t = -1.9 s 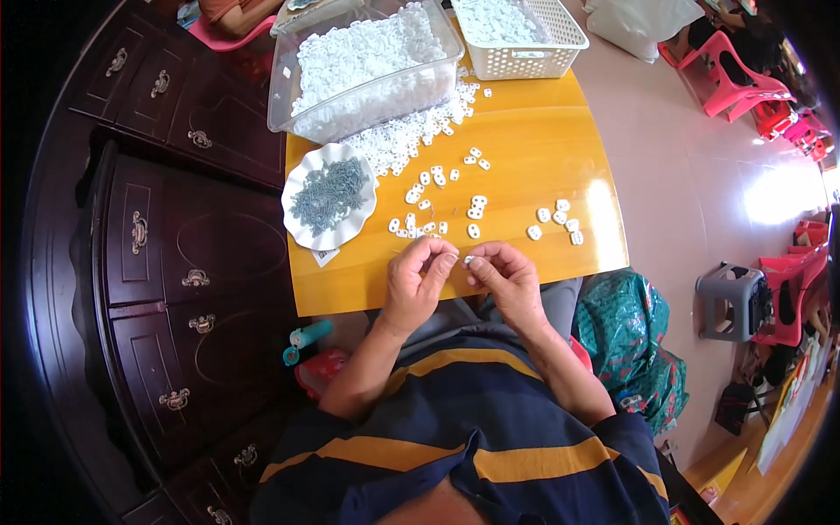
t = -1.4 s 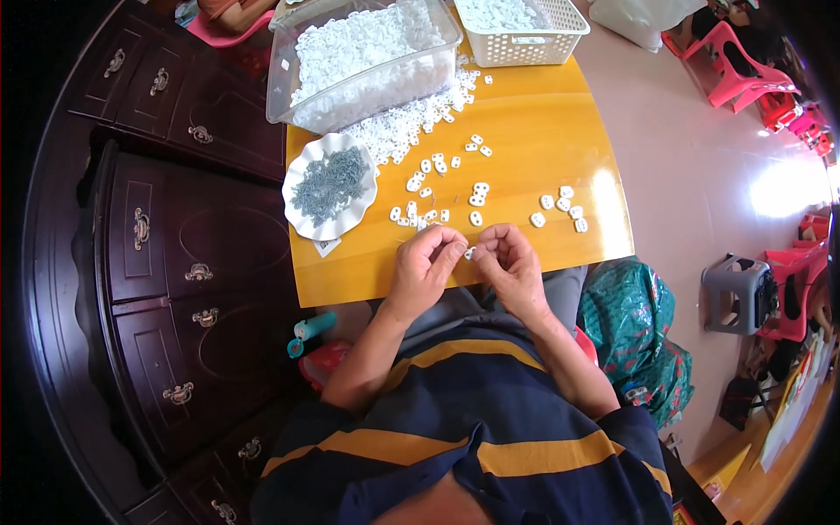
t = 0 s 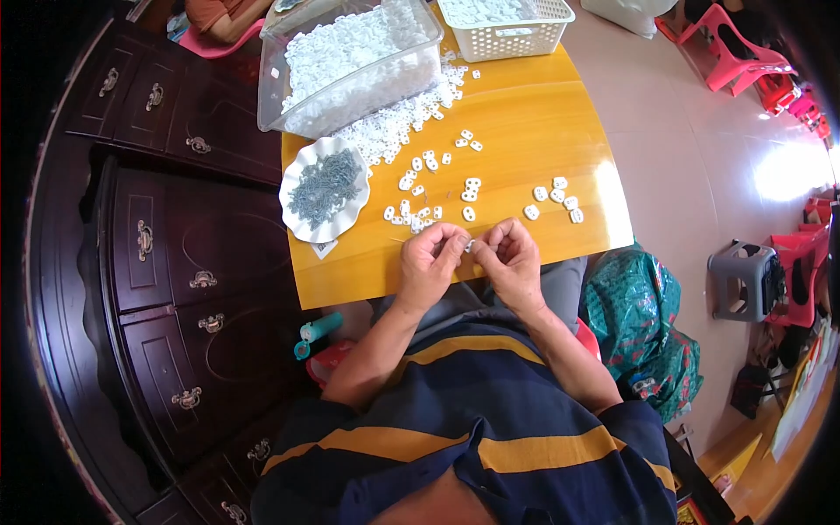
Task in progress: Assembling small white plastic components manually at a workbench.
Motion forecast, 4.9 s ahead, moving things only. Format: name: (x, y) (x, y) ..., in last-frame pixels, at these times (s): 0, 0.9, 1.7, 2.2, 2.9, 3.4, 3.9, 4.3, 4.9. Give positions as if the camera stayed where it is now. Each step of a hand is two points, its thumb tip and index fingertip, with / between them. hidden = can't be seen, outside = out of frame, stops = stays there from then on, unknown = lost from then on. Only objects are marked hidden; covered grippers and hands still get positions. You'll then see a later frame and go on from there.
small white two-hole plastic insert: (469, 245) (495, 235) (498, 230) (499, 226) (484, 242) (484, 243) hidden hidden hidden
white oval plastic housing: (469, 213) (469, 214) (476, 223) (471, 227) (474, 231) (481, 238) (489, 229) stops
left hand: (465, 236)/(465, 241) (470, 225)/(469, 206) (475, 225)/(470, 217) (466, 223)/(472, 218) (472, 223)/(480, 221) (480, 230)/(485, 228) (490, 246)/(488, 207) (491, 244)/(491, 218) (492, 244)/(491, 221)
right hand: (474, 246)/(491, 245) (500, 232)/(514, 236) (503, 228)/(516, 232) (504, 225)/(511, 221) (489, 239)/(498, 235) (488, 241)/(499, 237) (496, 231)/(506, 228) (499, 229)/(505, 225) (499, 226)/(501, 223)

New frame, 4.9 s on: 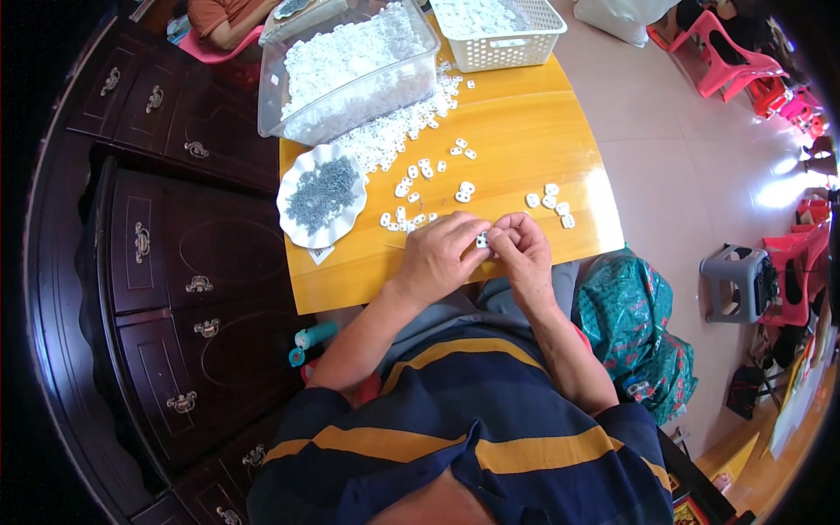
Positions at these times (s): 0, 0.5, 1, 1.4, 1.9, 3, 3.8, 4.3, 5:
white oval plastic housing: (482, 239) (480, 242) (514, 229) (548, 217) hidden (548, 215) stops
small white two-hole plastic insert: (442, 165) (442, 165) (442, 165) (442, 165) (442, 165) (439, 163) (450, 180) (457, 227) (457, 229)
left hand: (486, 249)/(485, 227) (487, 251)/(483, 235) (466, 248)/(461, 230) (442, 210)/(438, 205) (448, 197)/(442, 199) (436, 236)/(437, 227) (418, 222)/(417, 219) (442, 227)/(442, 216) (446, 229)/(446, 213)
right hand: (493, 232)/(495, 229) (491, 238)/(494, 235) (524, 225)/(525, 222) (559, 214)/(564, 210) (512, 195)/(510, 187) (447, 166)/(444, 160) (454, 183)/(456, 180) (462, 227)/(461, 225) (462, 229)/(461, 227)

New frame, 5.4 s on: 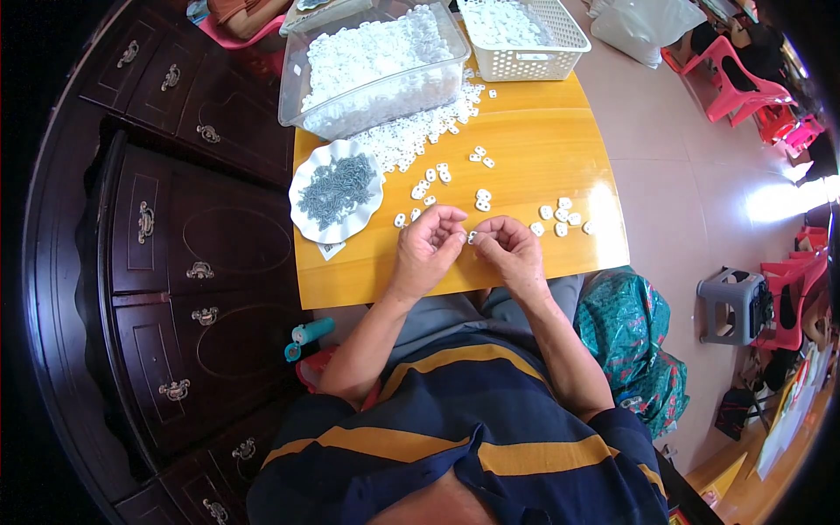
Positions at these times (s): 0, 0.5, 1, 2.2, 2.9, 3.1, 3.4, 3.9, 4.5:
small white two-hole plastic insert: (472, 238) (473, 236) (503, 230) (518, 228) (497, 239) stops
left hand: (462, 235)/(462, 218) (465, 235)/(465, 218) (473, 227)/(475, 208) (490, 241)/(487, 237) (485, 237)/(488, 223) (485, 237)/(488, 223) (485, 235)/(488, 222) stops
right hand: (477, 237)/(476, 235) (476, 236)/(477, 233) (506, 230)/(507, 228) (523, 227)/(524, 224) (500, 238)/(502, 233) stops

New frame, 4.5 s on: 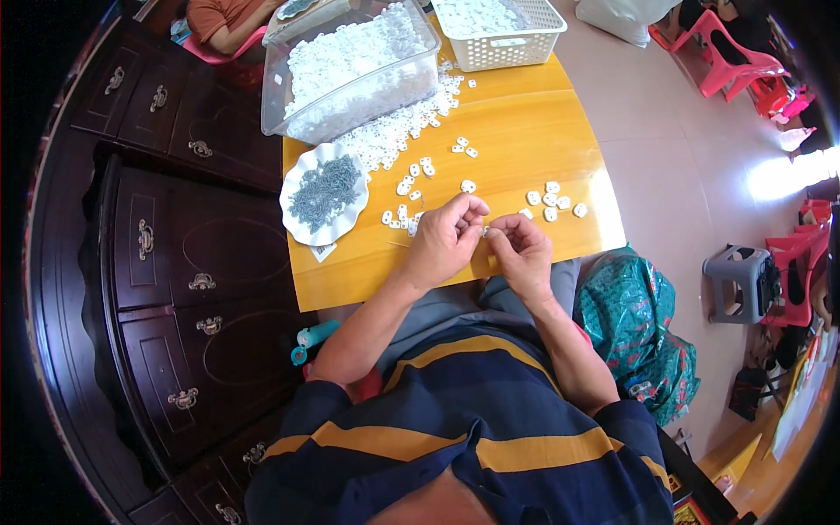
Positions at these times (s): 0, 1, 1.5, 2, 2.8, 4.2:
small white two-hole plastic insert: (486, 231) (498, 222) (498, 221) (505, 207) (509, 199) (498, 212)
white oval plastic housing: hidden hidden hidden (501, 245) (509, 260) (472, 220)
left hand: (479, 223)/(480, 212) (469, 233)/(469, 206) (470, 231)/(470, 218) (497, 245)/(499, 234) (504, 262)/(512, 252) (468, 223)/(475, 214)
right hand: (491, 232)/(491, 229) (502, 223)/(503, 219) (502, 223)/(504, 219) (514, 208)/(514, 204) (516, 200)/(515, 197) (505, 213)/(506, 206)

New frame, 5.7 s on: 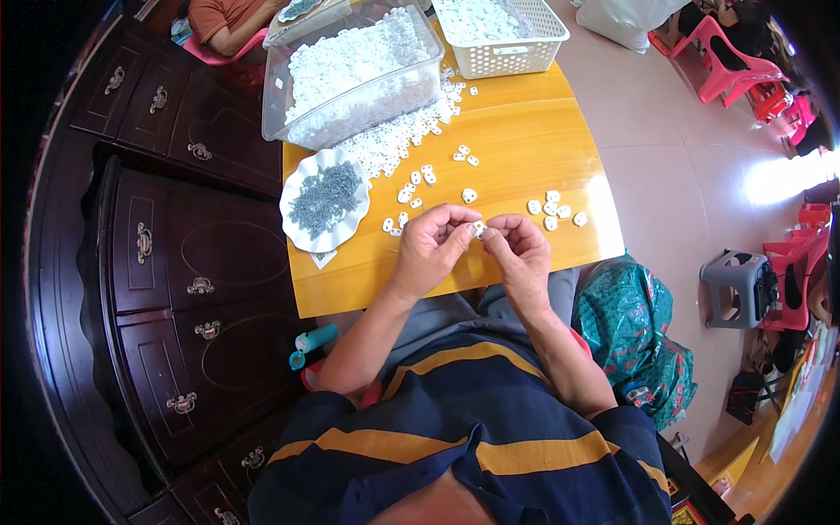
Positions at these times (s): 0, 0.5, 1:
left hand: (470, 229)/(475, 221) (472, 230)/(477, 225) (486, 246)/(486, 216)

